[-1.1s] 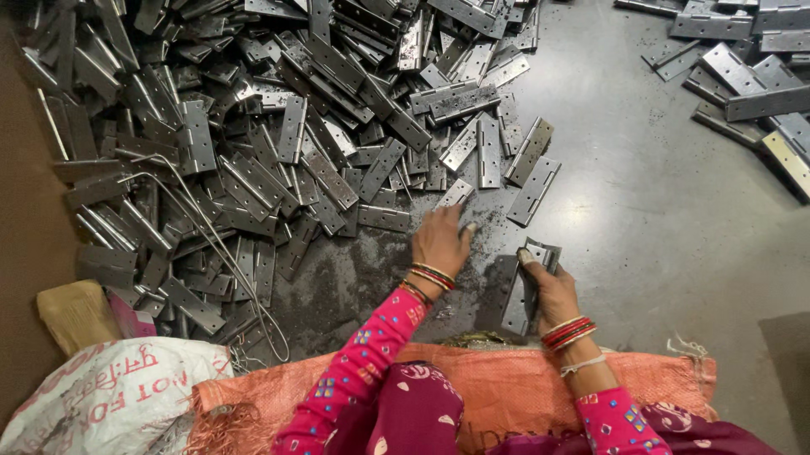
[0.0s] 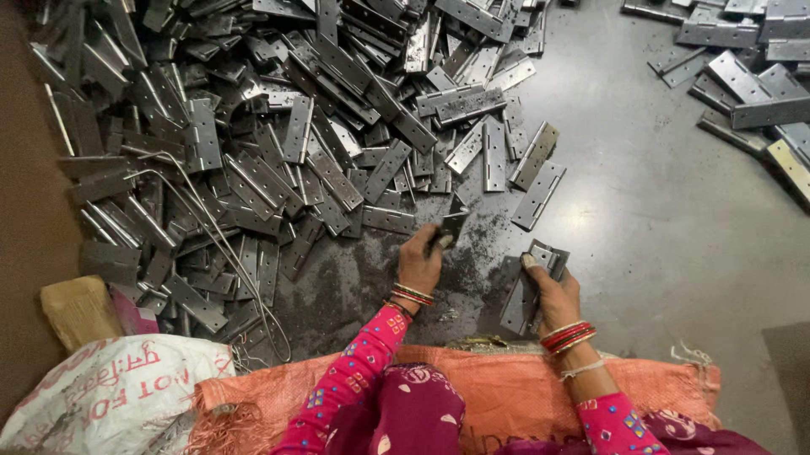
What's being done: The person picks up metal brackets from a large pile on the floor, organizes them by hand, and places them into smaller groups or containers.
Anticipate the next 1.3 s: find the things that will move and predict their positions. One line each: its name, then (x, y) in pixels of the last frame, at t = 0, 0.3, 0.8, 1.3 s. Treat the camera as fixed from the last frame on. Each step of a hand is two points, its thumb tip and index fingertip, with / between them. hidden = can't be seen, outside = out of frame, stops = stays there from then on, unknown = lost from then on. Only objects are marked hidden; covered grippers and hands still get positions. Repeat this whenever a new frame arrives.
stack of metal hinges: (533, 286) (542, 271) (539, 289) (539, 291)
steel hinge: (451, 229) (515, 260) (543, 287) (543, 288)
steel hinge: (389, 220) (389, 220) (392, 208) (416, 204)
left hand: (443, 236)/(440, 225) (508, 268)/(507, 254) (399, 224)/(412, 209) (425, 213)/(419, 201)
right hand: (528, 261)/(529, 257) (544, 254)/(538, 251) (532, 262)/(537, 261) (528, 265)/(537, 263)

